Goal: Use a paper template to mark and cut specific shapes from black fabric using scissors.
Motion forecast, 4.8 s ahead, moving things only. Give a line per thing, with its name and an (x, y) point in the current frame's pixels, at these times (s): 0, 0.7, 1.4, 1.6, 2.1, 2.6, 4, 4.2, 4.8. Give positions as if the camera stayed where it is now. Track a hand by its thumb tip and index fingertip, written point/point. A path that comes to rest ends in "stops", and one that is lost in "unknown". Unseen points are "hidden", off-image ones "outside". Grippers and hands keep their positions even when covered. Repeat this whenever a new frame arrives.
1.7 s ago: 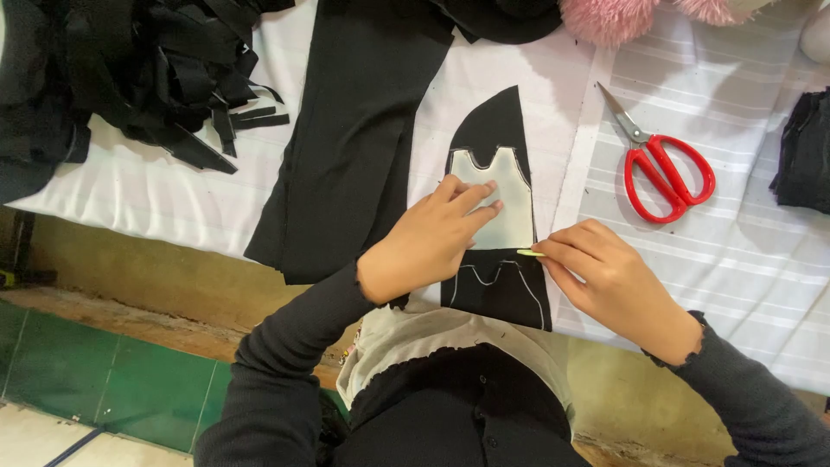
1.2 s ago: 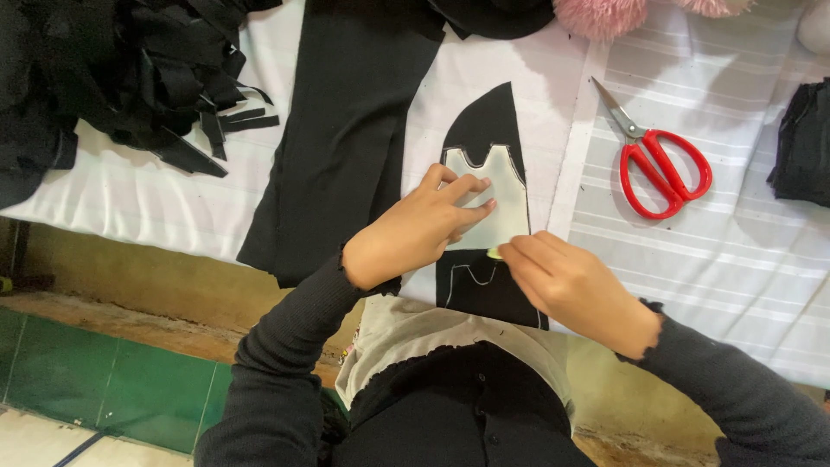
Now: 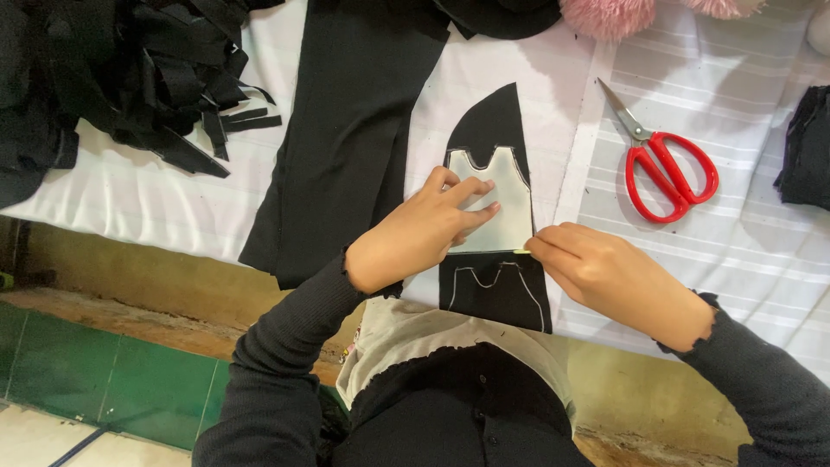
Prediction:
white paper template: (498, 201) (498, 201) (495, 197) (497, 198) (500, 197) (498, 178) (614, 90) stops
yellow tailor's chalk: (523, 252) (576, 170) (518, 248) (521, 247) (573, 174) (585, 170) stops
chalk-marked black fabric piece: (493, 259) (495, 258) (492, 259) (492, 259) (498, 257) (495, 231) (551, 153) (549, 150) (555, 147)
red-handled scissors: (656, 156) (656, 156) (656, 156) (656, 156) (656, 156) (656, 156) (656, 156) (656, 156) (686, 140)
left hand: (455, 237)/(486, 216) (471, 247)/(493, 207) (477, 245)/(488, 209) (477, 244)/(488, 209) (465, 243)/(492, 205) (485, 227)/(476, 201) (548, 189)/(533, 69) (543, 143)/(573, 147) (561, 156)/(586, 129)
right hand: (546, 255)/(535, 249) (583, 173)/(578, 158) (532, 251)/(526, 246) (538, 251)/(531, 246) (580, 177)/(572, 145) (545, 193)/(520, 180) (627, 91)/(615, 74) (656, 142)/(647, 101) (673, 172)/(682, 100)

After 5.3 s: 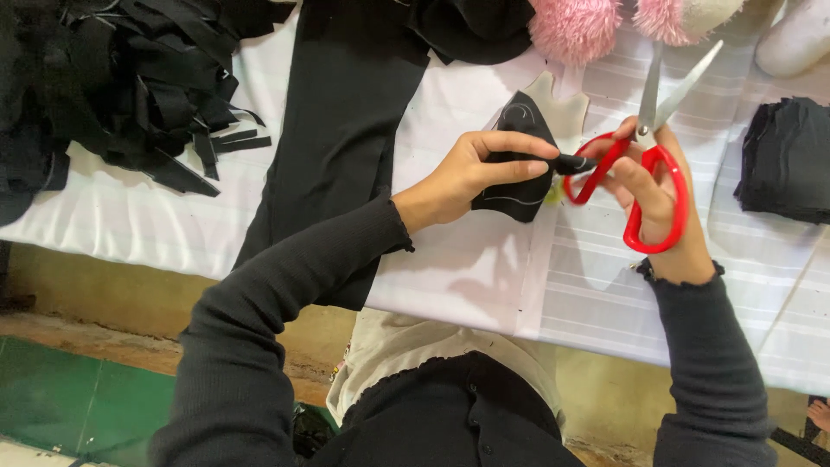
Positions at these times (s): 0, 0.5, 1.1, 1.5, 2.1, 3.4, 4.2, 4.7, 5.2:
chalk-marked black fabric piece: (521, 161) (526, 172) (530, 166) (519, 167) (519, 162) (496, 133) (503, 138) stops
red-handled scissors: (641, 156) (625, 163) (598, 178) (583, 183) (585, 186) (570, 218) stops
left hand: (539, 168)/(553, 153) (529, 189)/(563, 162) (541, 182)/(560, 148) (531, 184)/(551, 180) (533, 174)/(553, 155) (515, 147)/(530, 92) (521, 153)/(527, 91) (519, 146)/(536, 113) (528, 163)/(530, 88)
right hand: (617, 157)/(641, 156) (576, 174)/(604, 139) (554, 183)/(576, 147) (541, 199)/(561, 161) (537, 203)/(557, 168) (557, 222)/(515, 217) (563, 239)/(512, 222) (558, 233)/(513, 215) (569, 235)/(513, 213)

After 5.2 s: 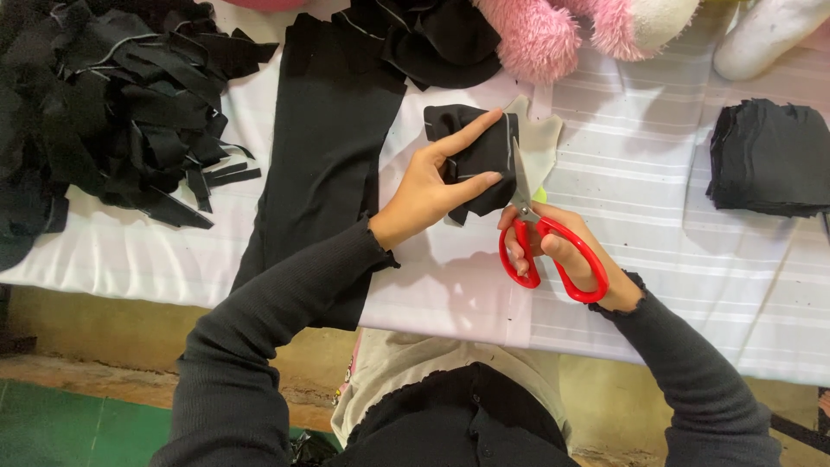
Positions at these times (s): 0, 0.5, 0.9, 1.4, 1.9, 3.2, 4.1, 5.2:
left hand: (500, 177)/(497, 109) (501, 180)/(496, 106) (499, 177)/(489, 98) (498, 176)/(489, 96) (493, 166)/(484, 96) (492, 163)/(485, 100) (490, 161)/(470, 92) (499, 176)/(480, 100)
right hand: (544, 243)/(494, 225) (538, 243)/(495, 225) (538, 247)/(499, 232) (529, 235)/(502, 233) (530, 227)/(505, 232) (529, 232)/(510, 236) (528, 230)/(507, 234) (528, 231)/(496, 228)

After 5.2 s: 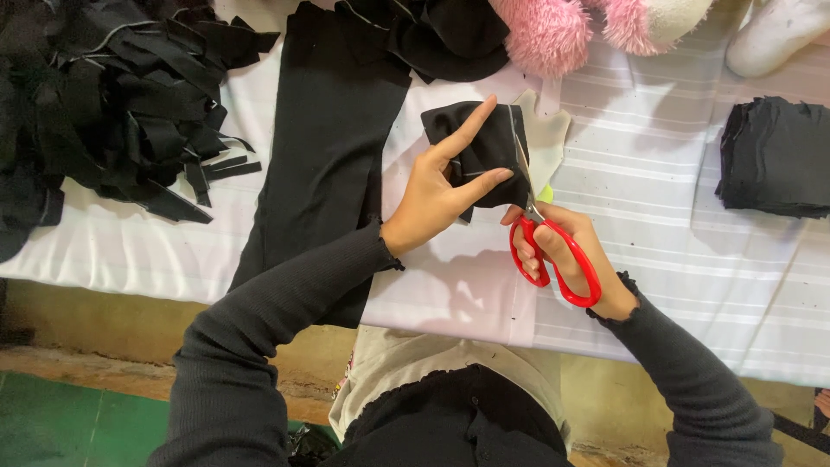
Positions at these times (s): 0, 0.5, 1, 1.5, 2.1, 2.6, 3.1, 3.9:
chalk-marked black fabric piece: (486, 150) (487, 151) (487, 151) (487, 149) (487, 148) (486, 148) (496, 162) (503, 164)
left hand: (506, 172)/(488, 92) (508, 173)/(490, 97) (500, 157)/(502, 110) (498, 163)/(496, 109) (499, 162)/(492, 101) (496, 159)/(489, 96) (511, 183)/(508, 117) (514, 184)/(512, 124)
right hand: (534, 228)/(501, 225) (536, 224)/(502, 225) (532, 218)/(503, 228) (537, 212)/(507, 228) (536, 212)/(512, 231) (550, 223)/(503, 224) (557, 216)/(513, 231) (548, 212)/(514, 230)

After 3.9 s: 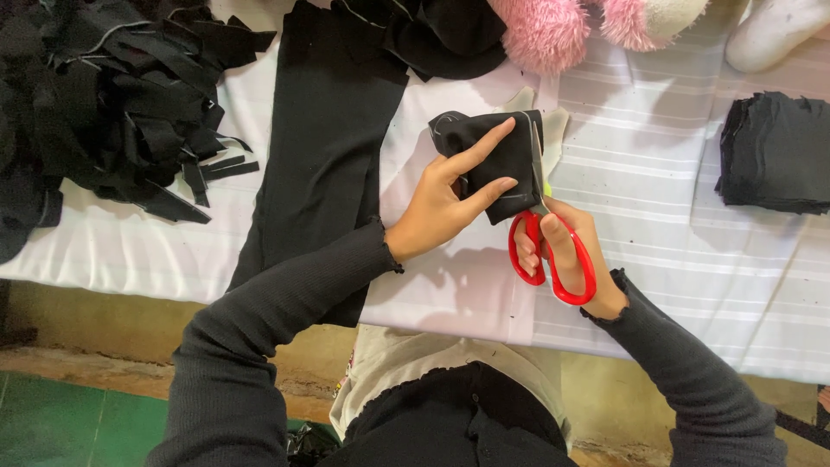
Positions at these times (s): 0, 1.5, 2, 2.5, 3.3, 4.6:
left hand: (511, 183)/(509, 122) (517, 193)/(513, 126) (515, 190)/(511, 120) (518, 192)/(514, 124) stops
right hand: (546, 210)/(512, 229) (549, 210)/(519, 235) (544, 208)/(525, 237) (546, 212)/(520, 234) (550, 213)/(523, 237) (542, 205)/(531, 241)

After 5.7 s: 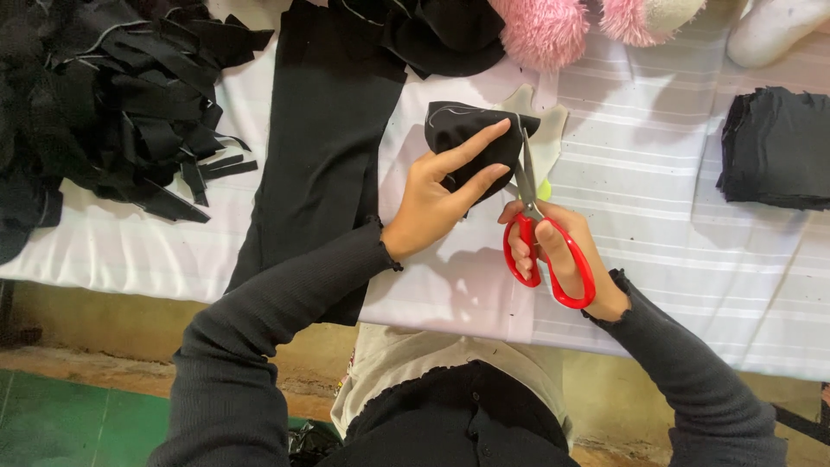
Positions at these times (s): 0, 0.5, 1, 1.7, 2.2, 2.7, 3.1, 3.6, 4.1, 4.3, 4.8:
chalk-marked black fabric piece: (480, 153) (483, 159) (485, 162) (485, 162) (487, 162) (495, 165) (495, 173) (482, 146) (494, 161) stops
left hand: (502, 170)/(501, 119) (502, 178)/(500, 122) (508, 183)/(506, 120) (508, 183)/(504, 119) (511, 184)/(505, 114) (513, 193)/(509, 122) (518, 201)/(517, 129) (506, 176)/(521, 161) (513, 188)/(502, 111) stops
right hand: (540, 223)/(501, 223) (537, 216)/(504, 220) (536, 214)/(507, 220) (537, 211)/(510, 220) (534, 212)/(512, 223) (548, 213)/(510, 225) (544, 212)/(519, 236) (539, 214)/(507, 223) (541, 212)/(513, 240) (537, 215)/(515, 244) (539, 210)/(521, 244)

